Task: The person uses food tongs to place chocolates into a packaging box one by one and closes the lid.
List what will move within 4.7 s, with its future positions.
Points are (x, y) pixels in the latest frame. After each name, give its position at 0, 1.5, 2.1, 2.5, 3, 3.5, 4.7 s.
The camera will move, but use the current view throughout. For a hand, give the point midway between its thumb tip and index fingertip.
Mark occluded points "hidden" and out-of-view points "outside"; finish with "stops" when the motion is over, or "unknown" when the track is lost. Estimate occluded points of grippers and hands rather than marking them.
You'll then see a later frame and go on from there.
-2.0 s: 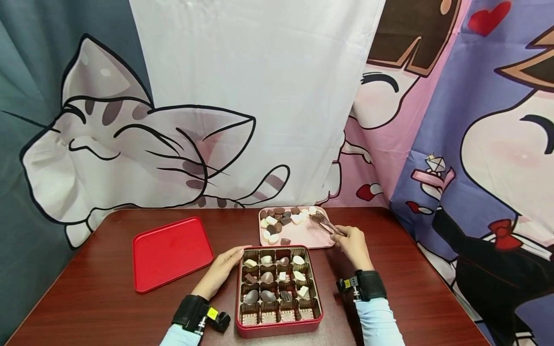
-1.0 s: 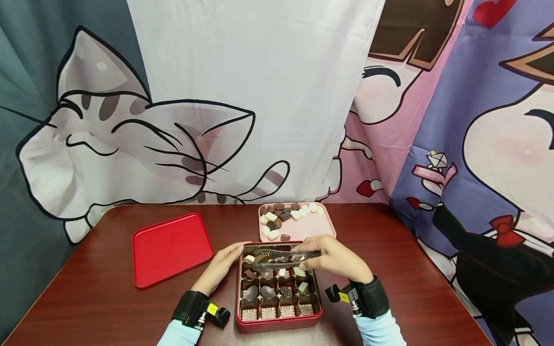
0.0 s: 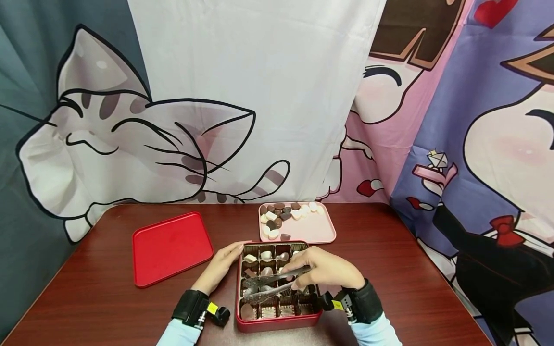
metal food tongs: (275, 284) (305, 230) (305, 228) (304, 233) (305, 236) (305, 235) (299, 240)
right hand: (281, 281) (306, 237) (306, 234) (303, 238) (302, 241) (304, 240) (301, 244)

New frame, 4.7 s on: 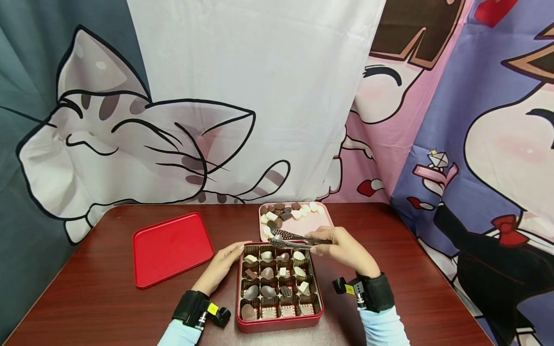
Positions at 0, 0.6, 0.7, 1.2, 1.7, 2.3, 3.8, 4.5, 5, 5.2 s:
metal food tongs: (299, 240) (295, 263) (295, 270) (295, 294) (293, 285) (300, 225) (288, 231) (289, 233) (297, 227) (300, 227)
brown ridged chocolate: (279, 238) (271, 265) (270, 274) (271, 305) (269, 313) stops
white ridged chocolate: (274, 234) (274, 234) (274, 234) (274, 234) (274, 234) (274, 234) (272, 235) (274, 235) (279, 244) (282, 247)
right hand: (301, 245) (299, 264) (299, 270) (300, 292) (297, 281) (301, 231) (290, 235) (291, 235) (299, 230) (303, 231)

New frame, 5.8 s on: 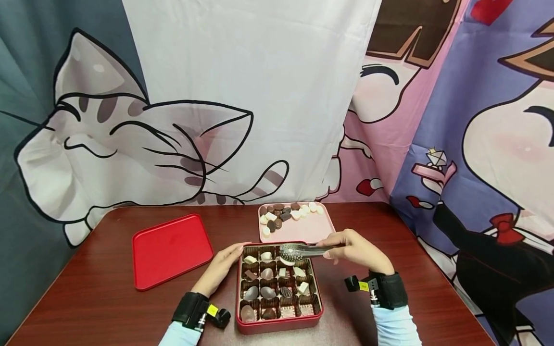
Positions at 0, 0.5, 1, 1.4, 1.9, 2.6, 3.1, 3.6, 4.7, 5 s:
metal food tongs: (308, 251) (310, 277) (307, 274) (303, 256) (303, 227) (287, 224) (288, 223) (286, 224) (306, 228) (315, 239)
white ridged chocolate: (288, 259) (290, 296) (289, 312) stops
dark oval chocolate: (271, 226) (271, 226) (271, 226) (271, 226) (271, 226) (271, 226) (272, 224) (271, 224) (284, 226) (291, 243)
right hand: (314, 253) (316, 275) (313, 272) (308, 257) (305, 229) (289, 226) (289, 225) (288, 227) (309, 229) (321, 241)

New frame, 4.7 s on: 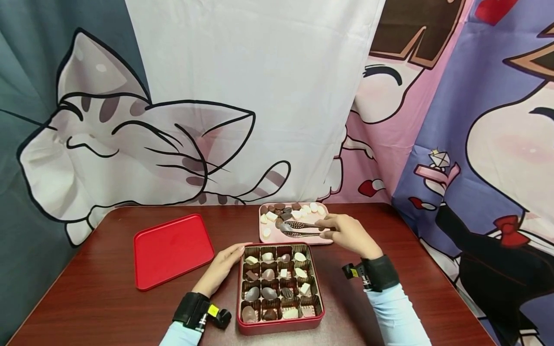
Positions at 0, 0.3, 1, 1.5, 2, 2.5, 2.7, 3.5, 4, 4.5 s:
metal food tongs: (307, 229) (317, 240) (332, 281) (329, 275) (334, 226) (357, 221) (359, 222) (360, 231) (361, 232) (362, 236)
dark oval chocolate: (286, 227) (293, 243) (308, 294) (308, 309) stops
right hand: (311, 230) (323, 242) (337, 280) (334, 272) (334, 231) (357, 225) (357, 227) (358, 236) (359, 239) (353, 221)

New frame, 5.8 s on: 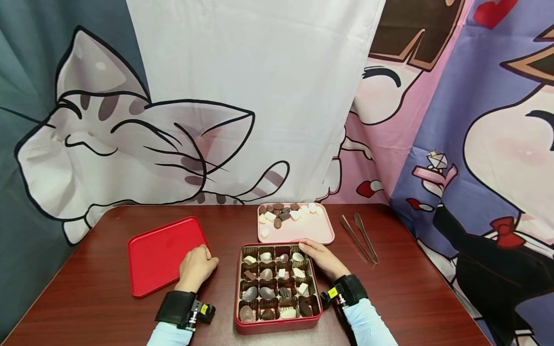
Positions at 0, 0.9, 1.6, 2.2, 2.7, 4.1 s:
red square tin lid: (168, 257) (196, 222) (264, 271) (275, 263) (275, 273) (277, 282)
left hand: (203, 262) (177, 228) (221, 231) (238, 229) (236, 240) (240, 251)
right hand: (288, 246) (289, 246) (294, 225) (294, 230) (298, 235) (298, 247)

